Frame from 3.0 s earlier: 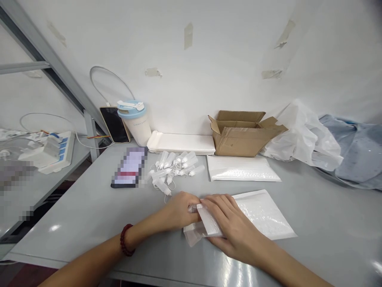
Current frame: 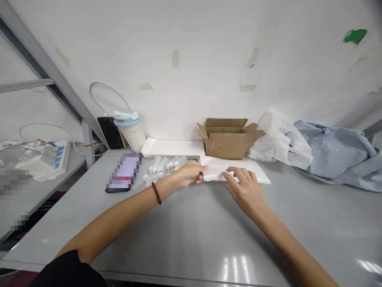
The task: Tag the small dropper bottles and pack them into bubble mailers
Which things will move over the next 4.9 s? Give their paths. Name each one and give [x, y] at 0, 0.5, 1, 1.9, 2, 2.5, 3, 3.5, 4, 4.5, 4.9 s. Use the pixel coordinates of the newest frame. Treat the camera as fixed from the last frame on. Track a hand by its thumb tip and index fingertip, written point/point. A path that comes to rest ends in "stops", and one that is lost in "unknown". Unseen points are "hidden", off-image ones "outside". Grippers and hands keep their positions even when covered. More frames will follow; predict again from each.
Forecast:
white bubble mailer: [174, 147] [173, 147] [173, 147] [192, 168] [187, 171] [220, 210] [221, 199] [221, 203] stops
small clear dropper bottle: hidden hidden hidden hidden hidden hidden [151, 174] [151, 173] [184, 192] hidden hidden
left hand: [210, 167]/[204, 173] [188, 154]/[189, 154] [183, 152]/[185, 154] [157, 155]/[157, 150] [158, 160]/[161, 158] [191, 202]/[186, 213] [159, 174]/[156, 175] [155, 172]/[152, 172] [177, 194]/[185, 186] [156, 192]/[164, 192] [160, 191]/[164, 187]
right hand: [230, 179]/[223, 175] [238, 176]/[227, 177] [229, 178]/[223, 177] [221, 190]/[208, 178] [219, 192]/[205, 180] [207, 226]/[192, 196] [212, 203]/[203, 186] [207, 207]/[200, 188] stops

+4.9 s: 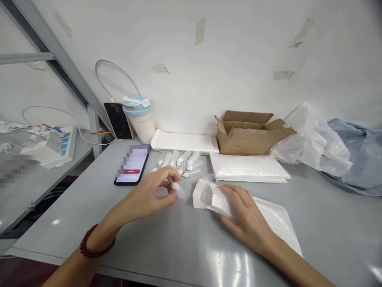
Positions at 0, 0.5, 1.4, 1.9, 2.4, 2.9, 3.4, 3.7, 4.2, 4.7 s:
white bubble mailer: [249, 214] [250, 220] [251, 222] [254, 217] [252, 218] [250, 220] [246, 224] [250, 225] [246, 229] [246, 228]
small clear dropper bottle: [177, 190] [197, 202] hidden hidden hidden hidden hidden hidden hidden hidden
small clear dropper bottle: hidden hidden [178, 167] [190, 180] [203, 201] [206, 206] hidden hidden hidden hidden
left hand: [175, 190]/[180, 186] [199, 204]/[200, 203] [185, 180]/[190, 168] [179, 174]/[183, 171] [198, 207]/[209, 196] [197, 200]/[197, 191] [203, 228]/[194, 225] [207, 231]/[203, 225] [209, 232]/[206, 232] [207, 239]/[201, 233]
right hand: [223, 210]/[219, 189] [221, 216]/[216, 195] [221, 218]/[214, 198] [224, 211]/[219, 191] [223, 213]/[218, 193] [223, 218]/[217, 197] [216, 235]/[208, 211] [214, 240]/[204, 215] [204, 267]/[200, 214] [207, 259]/[204, 211]

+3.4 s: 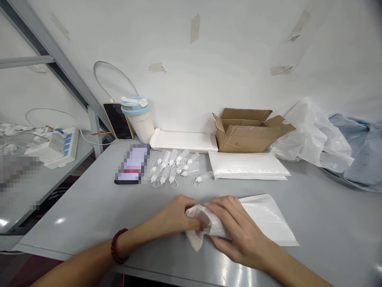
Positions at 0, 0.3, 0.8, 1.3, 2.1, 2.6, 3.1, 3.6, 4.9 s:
white bubble mailer: [244, 221] [247, 221] [244, 225] [243, 224] [242, 224] [243, 224] [243, 224] [236, 218] [239, 211]
left hand: [201, 225]/[193, 222] [205, 228]/[201, 222] [207, 229]/[204, 228] [204, 236]/[199, 229] [207, 222]/[212, 220] unknown
right hand: [213, 232]/[205, 208] [212, 236]/[202, 212] [201, 262]/[198, 211] [204, 255]/[201, 208] [201, 257]/[198, 210] [200, 253]/[198, 207] [201, 255]/[198, 207] [214, 226]/[201, 200] [213, 225]/[201, 211]

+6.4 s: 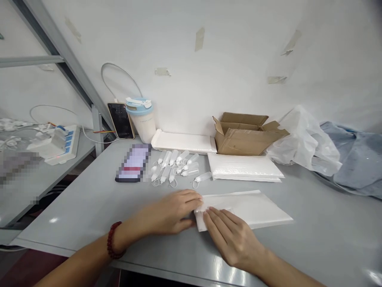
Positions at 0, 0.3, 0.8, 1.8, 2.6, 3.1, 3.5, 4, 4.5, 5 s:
white bubble mailer: [242, 210] [258, 204] [248, 166] [247, 161] [251, 161] stops
white bubble mailer: [184, 142] [184, 142] [184, 142] [183, 140] [203, 172] [198, 171] [240, 221] [247, 211] [260, 211] [248, 216]
small clear dropper bottle: [204, 177] [204, 177] [204, 177] [204, 177] [204, 177] [204, 177] [204, 177] [202, 177] [196, 173] [204, 203]
left hand: [197, 221]/[206, 211] [209, 193]/[209, 202] [219, 160]/[219, 170] [189, 146]/[188, 149] [208, 195]/[209, 196] [168, 157]/[170, 157] [201, 199]/[201, 199] [196, 182]/[193, 189] [187, 175]/[185, 179] [201, 191]/[203, 197]
right hand: [217, 232]/[204, 217] [228, 205]/[226, 193] [257, 175]/[246, 170] [265, 174]/[253, 171] [229, 195]/[223, 187] [235, 194]/[229, 195] [214, 228]/[208, 197] [226, 210]/[219, 197] [238, 206]/[230, 191] [230, 217]/[217, 200]

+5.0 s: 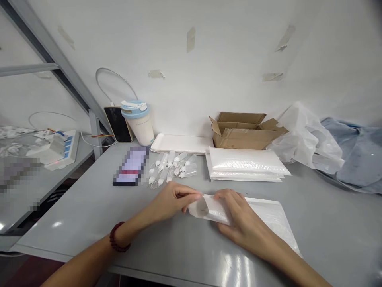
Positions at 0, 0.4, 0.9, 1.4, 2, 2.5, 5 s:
white bubble mailer: [246, 218] [248, 213] [249, 214] [250, 214] [249, 216] [252, 216] [266, 232]
small clear dropper bottle: hidden [160, 167] [158, 163] [200, 197] hidden hidden hidden
small clear dropper bottle: hidden hidden hidden hidden [175, 173] [165, 165] hidden
left hand: [198, 194]/[200, 199] [168, 163]/[169, 162] [165, 159]/[167, 161] [191, 194]/[191, 199] [181, 177]/[180, 178] [170, 163]/[171, 166] [183, 180]/[183, 178]
right hand: [228, 219]/[214, 202] [227, 212]/[217, 196] [225, 210]/[217, 195] [225, 212]/[216, 197] [225, 217]/[214, 199] [223, 227]/[216, 189] [249, 218]/[253, 191]

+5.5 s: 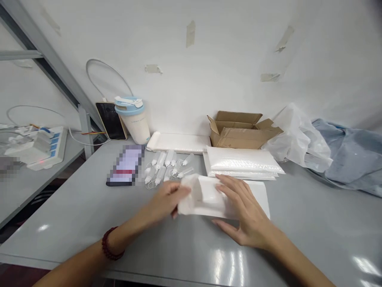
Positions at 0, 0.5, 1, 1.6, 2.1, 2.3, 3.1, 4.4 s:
white bubble mailer: [224, 198] [223, 201] [228, 207] [223, 215] [230, 213] [229, 215] [229, 220] [230, 201]
left hand: [194, 193]/[189, 209] [197, 203]/[186, 213] [197, 214]/[197, 214] [197, 221]/[195, 214] [199, 212]/[190, 216] [201, 225]/[192, 221] [196, 215]/[197, 216] [188, 198]/[193, 199]
right hand: [221, 216]/[216, 189] [218, 219]/[206, 197] [219, 224]/[211, 187] [214, 224]/[206, 194] [219, 224]/[204, 197] [216, 226]/[202, 199] [211, 236]/[194, 205] [206, 232]/[195, 222]

